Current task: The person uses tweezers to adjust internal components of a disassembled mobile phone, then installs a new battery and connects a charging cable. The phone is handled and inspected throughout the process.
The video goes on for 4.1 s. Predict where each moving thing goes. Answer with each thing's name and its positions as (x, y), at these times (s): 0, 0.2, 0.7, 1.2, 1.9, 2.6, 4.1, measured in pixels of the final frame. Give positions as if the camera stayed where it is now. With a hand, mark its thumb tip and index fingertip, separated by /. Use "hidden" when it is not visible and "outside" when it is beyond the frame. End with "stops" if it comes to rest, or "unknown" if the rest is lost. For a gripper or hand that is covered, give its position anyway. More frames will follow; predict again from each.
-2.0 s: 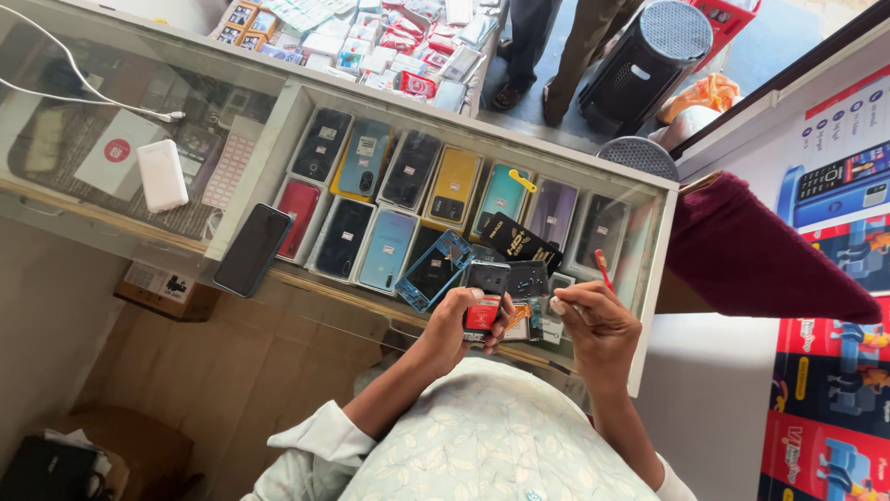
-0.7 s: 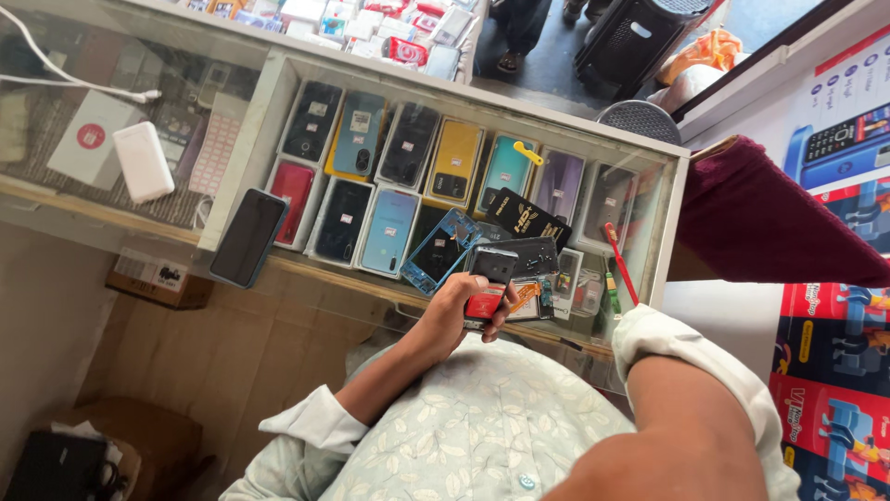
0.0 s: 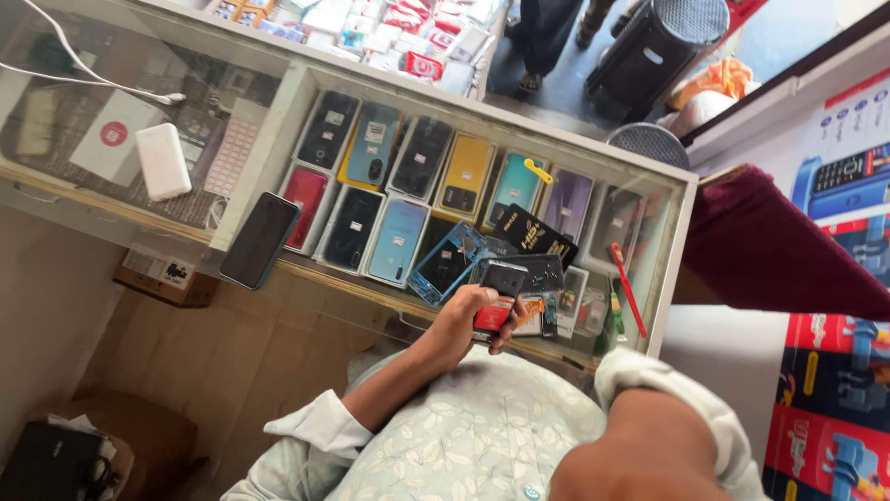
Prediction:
black phone with red battery: (496, 299) (499, 301) (498, 302) (498, 306) (508, 307) (516, 311) (517, 317)
left hand: (492, 294)/(517, 315) (492, 296)/(517, 315) (491, 299)/(519, 319) (492, 297)/(518, 317) (501, 299)/(529, 323) (509, 302)/(527, 325) (512, 309)/(533, 304)

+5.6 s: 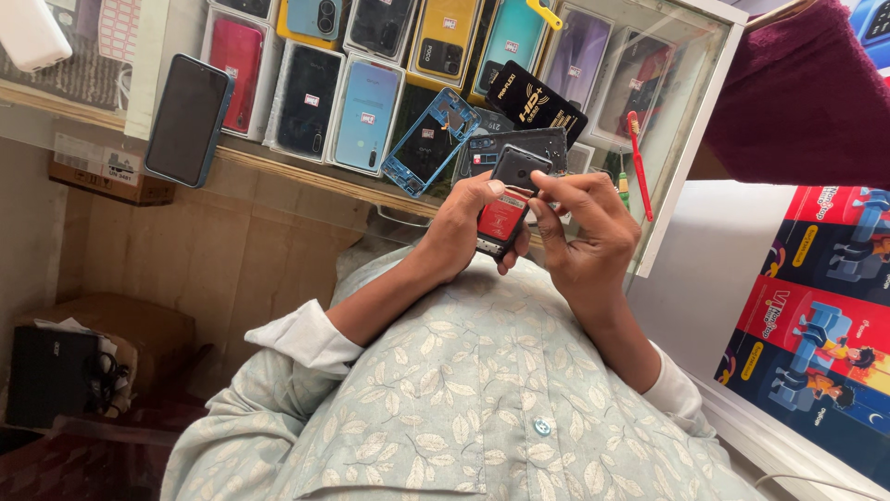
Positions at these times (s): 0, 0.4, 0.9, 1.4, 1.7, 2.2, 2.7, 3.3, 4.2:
black phone with red battery: (508, 203) (508, 202) (509, 202) (511, 204) (510, 205) (508, 199) (511, 197) (502, 191) (406, 159)
left hand: (496, 182)/(526, 197) (494, 178)/(529, 196) (500, 182)/(530, 195) (500, 182)/(534, 196) (501, 183)/(532, 197) (501, 179)/(529, 190) (510, 182)/(532, 187) (504, 175)/(523, 180) (402, 140)/(428, 135)
right hand: (537, 201)/(540, 180) (535, 200)/(539, 189) (539, 204)/(557, 155) (532, 206)/(526, 180) (530, 204)/(526, 182) (526, 191)/(521, 178) (533, 194)/(524, 174) (521, 182)/(510, 163) (562, 211)/(565, 200)

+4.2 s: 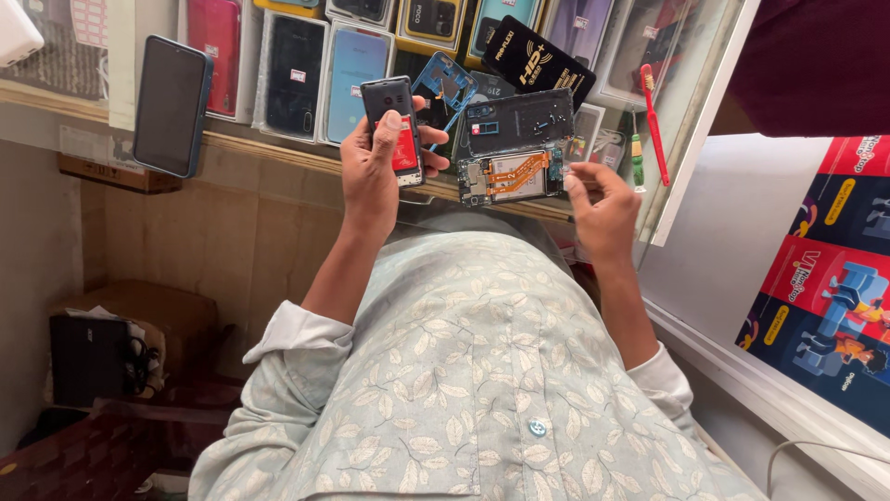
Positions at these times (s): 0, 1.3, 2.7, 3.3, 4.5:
black phone with red battery: (395, 132) (378, 150) (387, 230) (366, 292) (378, 234)
left hand: (388, 112)/(417, 104) (381, 132)/(396, 114) (383, 205)/(403, 216) (376, 285)/(411, 274) (380, 228)/(393, 208)
right hand: (570, 178)/(573, 166) (511, 162)/(511, 146) (373, 283)/(397, 257) (397, 341)/(406, 335) (560, 194)/(566, 190)

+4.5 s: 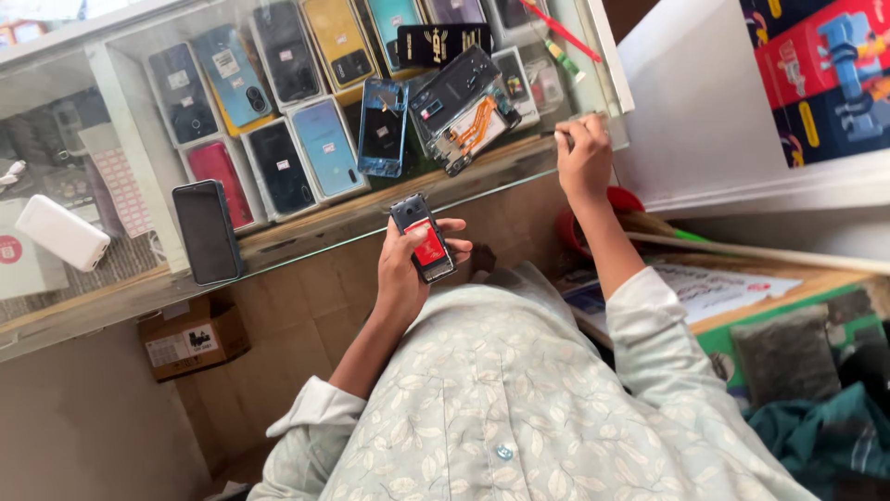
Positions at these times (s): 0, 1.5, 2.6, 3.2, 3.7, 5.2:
black phone with red battery: (423, 238) (445, 204) (428, 215) (425, 215) (421, 212) (426, 194)
left hand: (420, 229)/(422, 212) (437, 204)/(453, 173) (420, 207)/(434, 183) (419, 203)/(433, 183) (408, 198)/(427, 182) (423, 174)/(432, 160)
right hand: (550, 119)/(553, 112) (455, 186)/(465, 186) (433, 200)/(442, 200) (429, 201)/(440, 196) (445, 186)/(447, 151) (435, 174)/(423, 154)

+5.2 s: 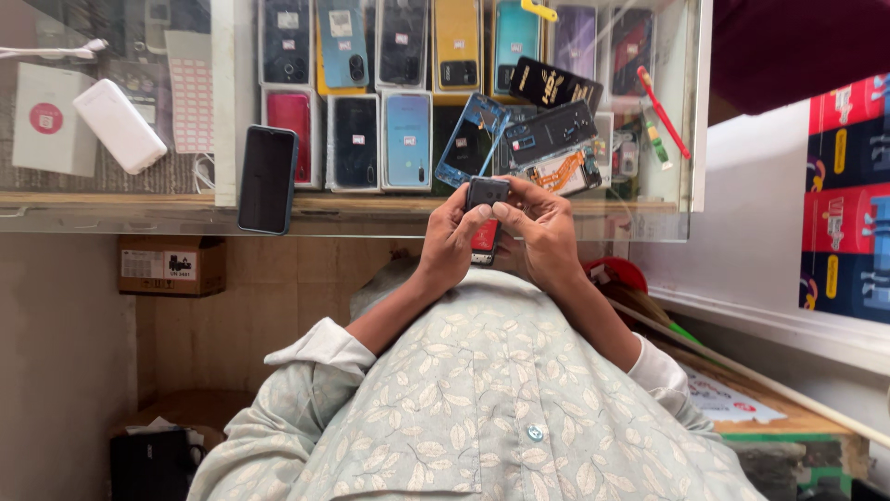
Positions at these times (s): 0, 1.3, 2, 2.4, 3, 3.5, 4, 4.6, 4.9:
black phone with red battery: (483, 221) (460, 249) (355, 246) (260, 282) (277, 269) (389, 228) (421, 299) (429, 497) outside
left hand: (487, 202)/(499, 191) (440, 236)/(459, 221) (346, 230)/(357, 210) (251, 268)/(263, 251) (279, 253)/(290, 237) (393, 212)/(407, 202) (442, 302)/(451, 303) outside outside
right hand: (500, 207)/(494, 183) (470, 226)/(453, 207) (358, 228)/(342, 202) (256, 266)/(243, 243) (282, 256)/(270, 227) (411, 221)/(408, 191) (432, 332)/(450, 311) outside outside

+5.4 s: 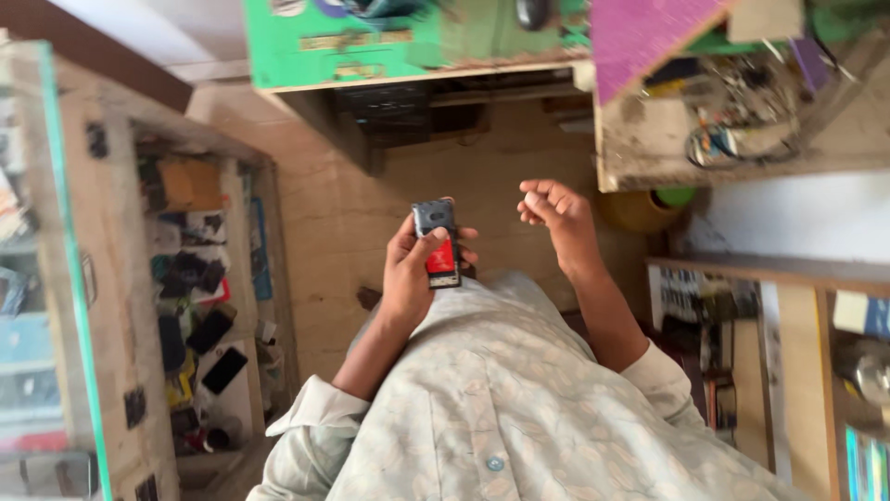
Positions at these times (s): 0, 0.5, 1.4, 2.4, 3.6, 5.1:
black phone with red battery: (438, 244) (409, 258) (218, 279) (8, 303) outside outside
left hand: (439, 229)/(447, 202) (411, 245)/(417, 219) (193, 272)/(201, 237) outside outside outside
right hand: (530, 197)/(523, 189) (472, 189)/(462, 181) (272, 241)/(270, 236) outside/(10, 264) outside outside

